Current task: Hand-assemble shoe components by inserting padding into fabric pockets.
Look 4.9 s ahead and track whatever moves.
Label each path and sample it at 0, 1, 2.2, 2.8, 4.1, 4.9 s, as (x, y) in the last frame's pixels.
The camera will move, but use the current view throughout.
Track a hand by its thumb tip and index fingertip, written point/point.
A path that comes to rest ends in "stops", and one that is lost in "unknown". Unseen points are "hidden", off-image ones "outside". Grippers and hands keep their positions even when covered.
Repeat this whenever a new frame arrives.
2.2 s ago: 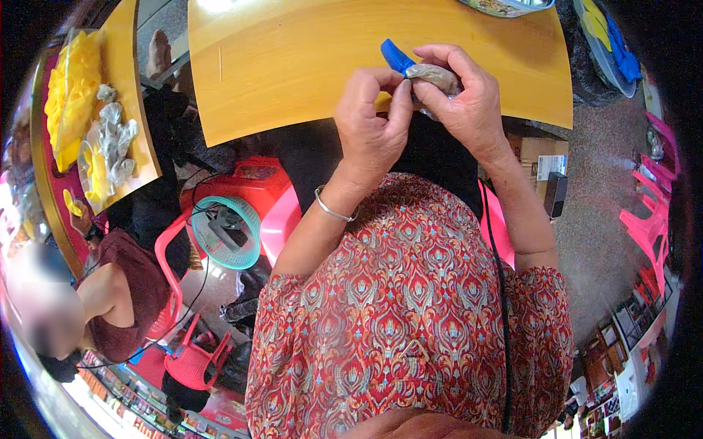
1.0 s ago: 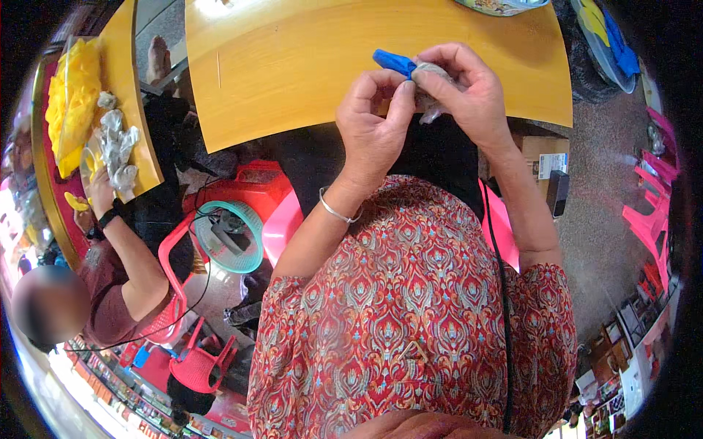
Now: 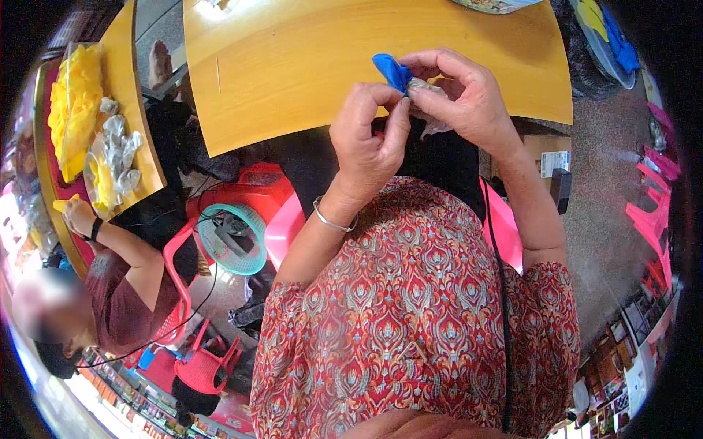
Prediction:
blue fabric pocket: (394, 75) (391, 80) (407, 103) (398, 75) (377, 63) (365, 81)
gray plastic-wrapped padding: (432, 104) (431, 110) (440, 114) (424, 80) (401, 69) (385, 87)
left hand: (402, 103)/(396, 101) (402, 87)/(400, 72) (425, 125)/(400, 70) (410, 111)/(373, 79) (368, 91)/(363, 85) (358, 98)/(352, 96)
right hand: (414, 93)/(403, 68) (419, 90)/(420, 73) (418, 113)/(409, 77) (404, 72)/(411, 52) (394, 78)/(401, 65) (386, 88)/(377, 68)

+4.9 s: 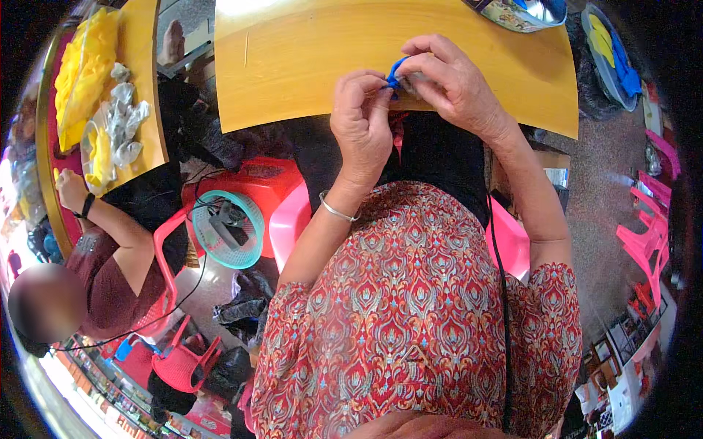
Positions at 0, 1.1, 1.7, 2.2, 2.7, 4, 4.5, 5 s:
blue fabric pocket: (395, 75) (388, 73) (379, 73) (388, 81) (394, 79) (403, 97) (407, 71) (404, 69)
gray plastic-wrapped padding: (414, 82) (415, 78) (412, 93) (419, 97) (413, 98) (437, 100) (435, 82) (431, 88)
left hand: (386, 90)/(383, 86) (367, 65)/(376, 58) (351, 64)/(369, 55) (383, 72)/(379, 64) (377, 80)/(373, 68) (422, 112)/(400, 90) (414, 104)/(403, 100) (404, 98)/(397, 98)
right hand: (414, 84)/(409, 63) (408, 77)/(400, 58) (408, 101)/(405, 84) (418, 105)/(409, 87) (416, 107)/(400, 87) (420, 107)/(414, 92) (413, 85)/(420, 74) (420, 101)/(409, 62)

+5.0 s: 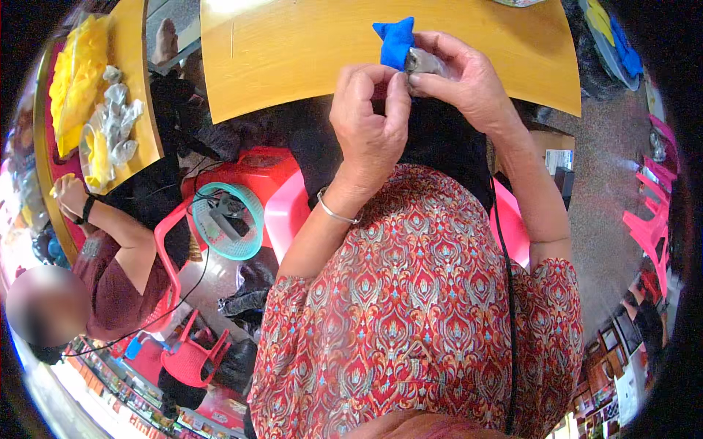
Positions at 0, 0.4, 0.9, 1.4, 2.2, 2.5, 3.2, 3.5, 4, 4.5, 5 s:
blue fabric pocket: (395, 46) (395, 56) (405, 57) (375, 50) (380, 49) (393, 60) (393, 70) (385, 66) (383, 77) (401, 54) (401, 58)
gray plastic-wrapped padding: (425, 66) (423, 70) (433, 63) (399, 65) (409, 76) (416, 78) (414, 67) (408, 67) (405, 83) (425, 66) (420, 58)
left hand: (397, 76)/(388, 77) (397, 87)/(393, 88) (383, 70)/(381, 60) (358, 51)/(381, 40) (384, 59)/(387, 30) (368, 57)/(403, 42) (402, 78)/(399, 62) (374, 63)/(393, 61) (366, 63)/(383, 59) (388, 59)/(388, 42) (388, 64)/(390, 51)
right hand: (414, 79)/(401, 40) (405, 79)/(402, 51) (417, 71)/(414, 52) (406, 77)/(408, 53) (405, 96)/(401, 61) (424, 92)/(411, 51) (423, 55)/(410, 41) (402, 80)/(393, 46) (407, 99)/(399, 77) (418, 77)/(410, 50) (420, 70)/(404, 52)

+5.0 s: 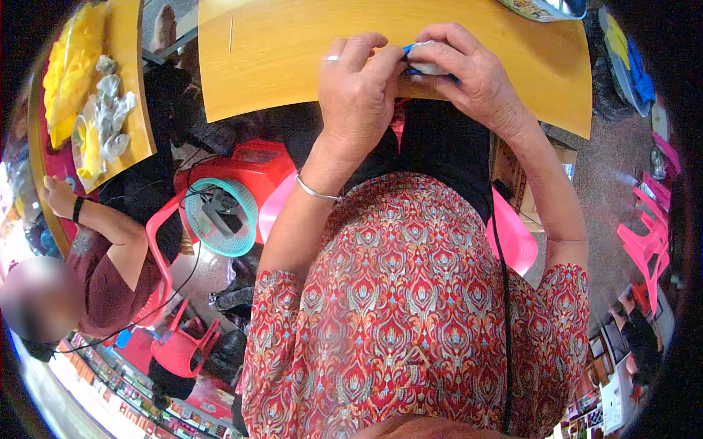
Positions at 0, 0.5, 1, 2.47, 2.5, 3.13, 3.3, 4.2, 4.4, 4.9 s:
blue fabric pocket: (410, 60) (414, 61) (417, 75) (442, 93) (441, 94) (426, 92) (426, 84) (428, 49) (426, 41) (423, 45)
gray plastic-wrapped padding: (429, 61) (439, 61) (427, 71) (446, 86) (445, 86) (427, 85) (433, 80) (457, 59) (451, 52) (445, 61)
left hand: (395, 65)/(398, 53) (400, 68)/(405, 57) (405, 74)/(402, 67) (424, 85)/(431, 75) (422, 86)/(430, 75) (411, 74)/(420, 70) (414, 67)/(417, 56) (426, 75)/(415, 67) (424, 66)/(413, 60) (426, 68)/(416, 69)
right hand: (428, 74)/(414, 55) (431, 77)/(420, 55) (436, 85)/(426, 65) (457, 110)/(441, 83) (458, 107)/(438, 80) (440, 87)/(423, 69) (442, 88)/(428, 72) (436, 60)/(433, 38) (431, 52)/(431, 30) (445, 61)/(438, 46)

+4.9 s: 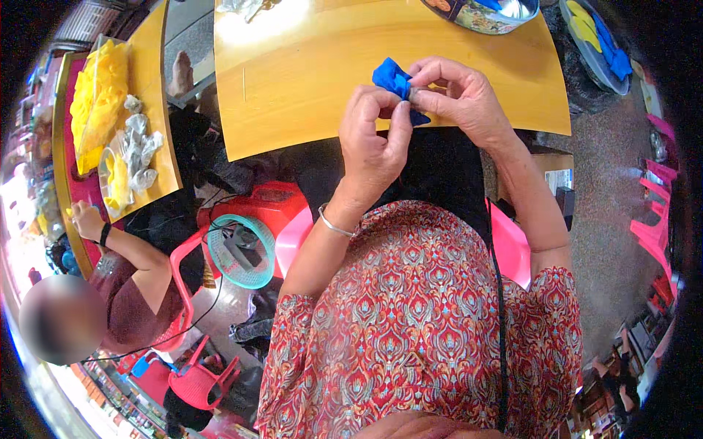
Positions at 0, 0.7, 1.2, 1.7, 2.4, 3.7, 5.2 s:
blue fabric pocket: (397, 86) (410, 103) (397, 104) (397, 109) (371, 117) (377, 101) (368, 103)
left hand: (402, 105)/(393, 108) (395, 100)/(380, 86) (394, 100)/(376, 82) (410, 110)/(398, 85) (389, 111)/(392, 93) (380, 102)/(385, 85) (352, 88)/(347, 103)
right hand: (417, 97)/(410, 84) (409, 88)/(414, 74) (406, 94)/(405, 80) (417, 118)/(409, 96) (403, 114)/(384, 105) (387, 80)/(391, 73) (381, 108)/(377, 93)

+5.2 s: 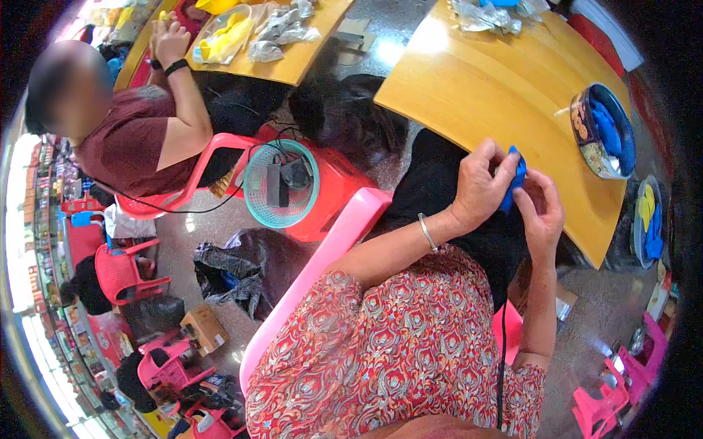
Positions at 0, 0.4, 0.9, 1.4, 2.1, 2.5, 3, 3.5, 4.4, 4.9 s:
blue fabric pocket: (514, 178) (505, 175) (500, 163) (511, 180) (526, 190) (508, 185) (505, 185) (515, 172) (512, 184) (504, 178)
gray plastic-wrapped padding: hidden (504, 177) (505, 174) hidden hidden hidden hidden hidden (523, 193) (518, 195)
left hand: (514, 160)/(502, 166) (498, 146)/(510, 148) (495, 144)/(502, 143) (507, 165)/(522, 163) (525, 187)/(528, 187) (503, 154)/(506, 159) (505, 152)/(506, 154) (506, 167)/(513, 164) (507, 179)/(509, 164) (494, 166)/(499, 158)
right hand: (518, 188)/(522, 176) (515, 185)/(516, 168) (498, 195)/(512, 178) (516, 182)/(516, 171) (523, 182)/(526, 169) (510, 186)/(519, 177) (494, 211)/(510, 189) (530, 183)/(520, 171) (528, 190)/(524, 183) (502, 207)/(516, 184)

